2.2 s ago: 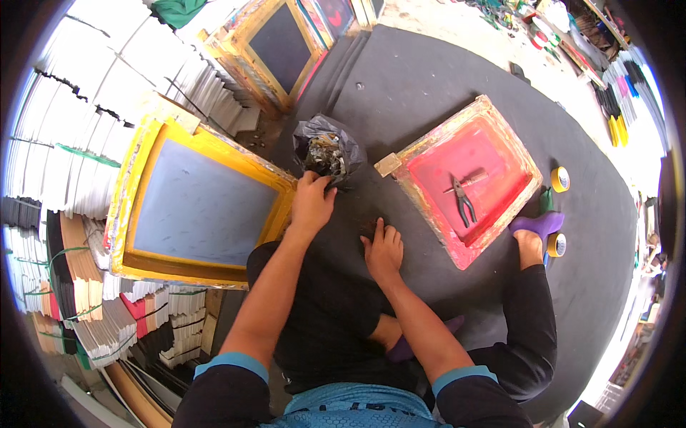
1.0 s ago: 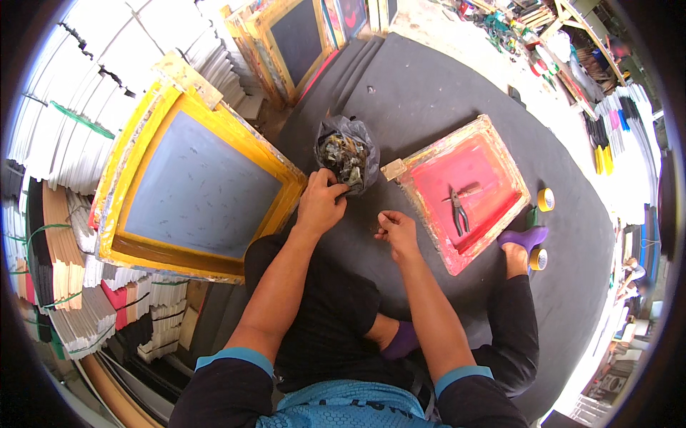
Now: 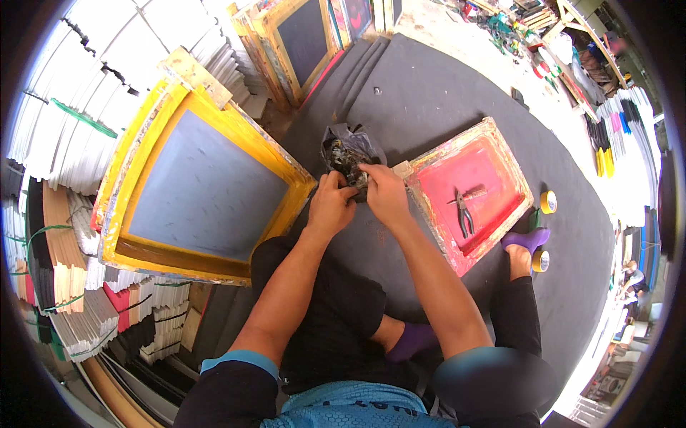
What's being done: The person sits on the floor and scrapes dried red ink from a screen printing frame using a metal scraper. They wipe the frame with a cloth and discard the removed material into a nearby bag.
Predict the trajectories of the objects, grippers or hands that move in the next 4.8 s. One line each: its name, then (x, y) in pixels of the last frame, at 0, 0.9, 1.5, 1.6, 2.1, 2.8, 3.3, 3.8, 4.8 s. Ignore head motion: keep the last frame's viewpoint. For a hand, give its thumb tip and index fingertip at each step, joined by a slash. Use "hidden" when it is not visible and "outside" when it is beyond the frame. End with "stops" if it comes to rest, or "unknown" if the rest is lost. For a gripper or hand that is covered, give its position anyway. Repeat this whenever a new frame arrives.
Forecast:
right hand: (369, 175)/(364, 166) (368, 267)/(380, 239) (370, 235)/(379, 216) (367, 231)/(376, 214) (368, 223)/(371, 222) (374, 179)/(376, 181) (368, 174)/(366, 166) (371, 244)/(382, 225) (372, 225)/(374, 220)

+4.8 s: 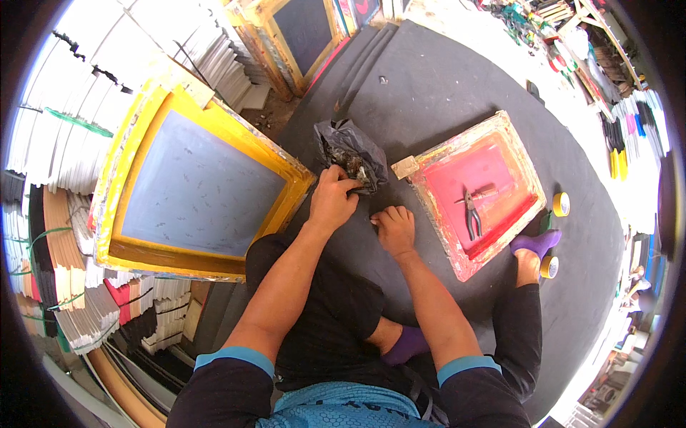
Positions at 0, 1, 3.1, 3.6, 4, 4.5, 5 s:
pliers and screwdriver: (473, 210) (473, 210) (473, 210) (473, 210) (445, 198) (438, 195) (449, 195)
left hand: (352, 194)/(358, 184) (349, 196)/(356, 184) (412, 272)/(418, 244) (386, 247)/(396, 225) (391, 252)/(403, 232) (395, 252)/(405, 230) (409, 258)/(414, 230)
right hand: (374, 222)/(376, 217) (364, 169)/(367, 164) (448, 258)/(460, 239) (426, 239)/(445, 224) (419, 191)/(448, 183) (422, 196)/(438, 194) (425, 200)/(437, 189)

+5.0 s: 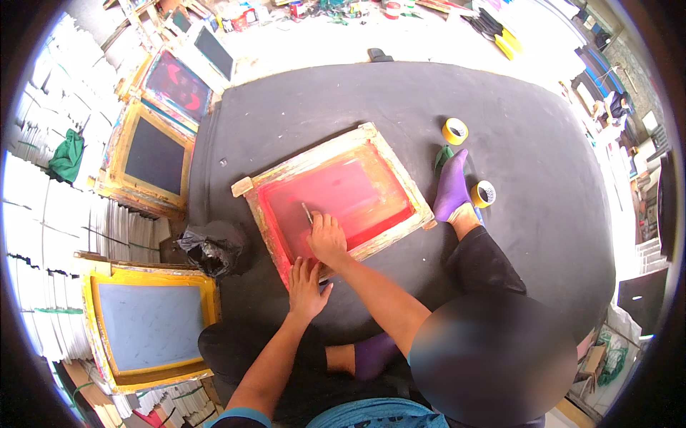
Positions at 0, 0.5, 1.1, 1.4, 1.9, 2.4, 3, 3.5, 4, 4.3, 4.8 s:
pliers and screwdriver: (311, 220) (382, 168) (418, 166) (427, 179) stops
left hand: (331, 285)/(317, 262) (342, 276)/(333, 258) (330, 276)/(322, 257) (330, 273)/(323, 254) (327, 276)/(320, 258) (333, 264)/(328, 255) (333, 257)/(328, 256) (329, 254)/(324, 256) (352, 253)/(342, 250) (390, 247)/(382, 236) (345, 267)/(332, 250)
right hand: (314, 231)/(318, 215) (373, 180)/(385, 162) (414, 178)/(421, 164) (367, 235)/(368, 225) (360, 256)/(351, 250) (354, 248)/(354, 242) (357, 250)/(356, 247) (379, 211)/(377, 210) (419, 216)/(431, 214) (434, 209)/(438, 209) (392, 231)/(400, 229)

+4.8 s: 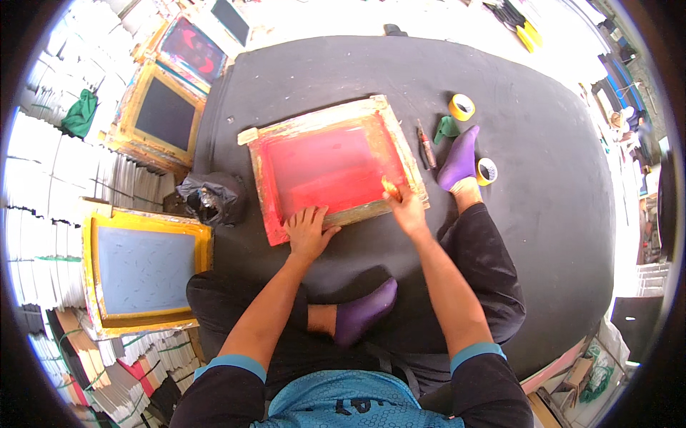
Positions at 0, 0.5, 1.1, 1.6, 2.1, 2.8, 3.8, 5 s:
small orange scraper: (390, 189) (343, 217) (347, 216) (348, 212) (286, 231) hidden hidden hidden
left hand: (337, 227)/(325, 208) (305, 224)/(299, 221) (288, 219)/(281, 211) (251, 229)/(246, 225) (273, 234)/(274, 228) (277, 238)/(280, 232) (277, 234)/(280, 230) (283, 236)/(281, 229)
right hand: (386, 194)/(394, 195) (340, 223)/(350, 208) (343, 221)/(353, 208) (345, 219)/(355, 204) (293, 234)/(293, 229) (285, 233)/(286, 230) stops

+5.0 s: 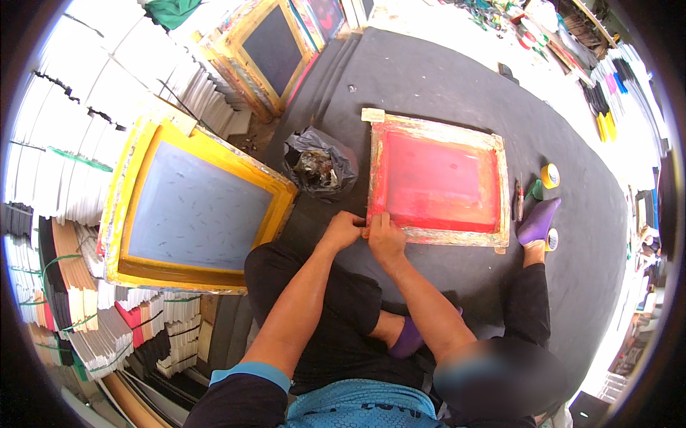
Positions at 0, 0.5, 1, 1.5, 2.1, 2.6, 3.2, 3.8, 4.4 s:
small orange scraper: hidden (388, 215) (406, 194) (412, 173) (381, 167) (380, 172) (388, 177) (377, 185) (378, 169)
red tape scrap: hidden hidden hidden (327, 240) (338, 229) (340, 224) stops
left hand: (368, 230)/(364, 221) (372, 232)/(364, 223) (376, 231)/(363, 213) (373, 207)/(360, 212) (376, 192)/(366, 193) (373, 184)/(366, 187) stops
right hand: (372, 226)/(377, 223) (383, 214)/(391, 211) (403, 193)/(407, 193) (408, 166)/(407, 170) (374, 169)/(389, 168) (380, 170)/(389, 172) (387, 175)/(391, 173) (384, 185)/(391, 181) (384, 168)/(393, 166)

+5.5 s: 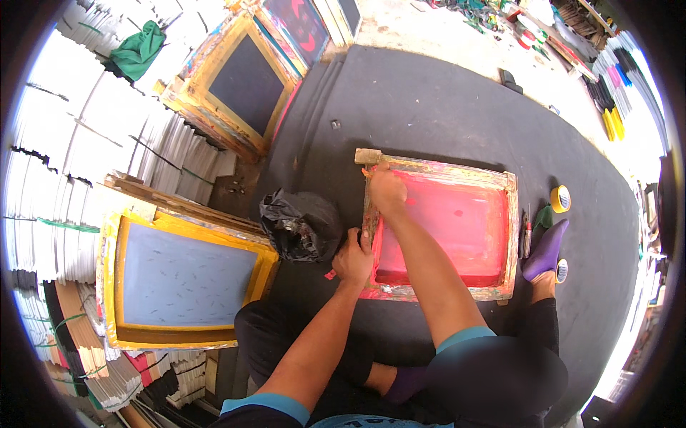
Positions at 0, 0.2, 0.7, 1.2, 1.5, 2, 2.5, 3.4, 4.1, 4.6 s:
small orange scraper: (368, 172) (375, 171) (376, 169) (395, 166) (382, 168) (395, 177) (389, 183) (375, 202) (386, 232) (376, 250)
right hand: (378, 174)/(386, 169) (379, 175)/(392, 168) (380, 172)/(393, 171) (391, 168)/(397, 168) (387, 172)/(391, 175) (394, 180)/(398, 178) (391, 184)/(395, 185) (380, 208)/(388, 204) (386, 236)/(392, 224) (385, 251)/(388, 246)

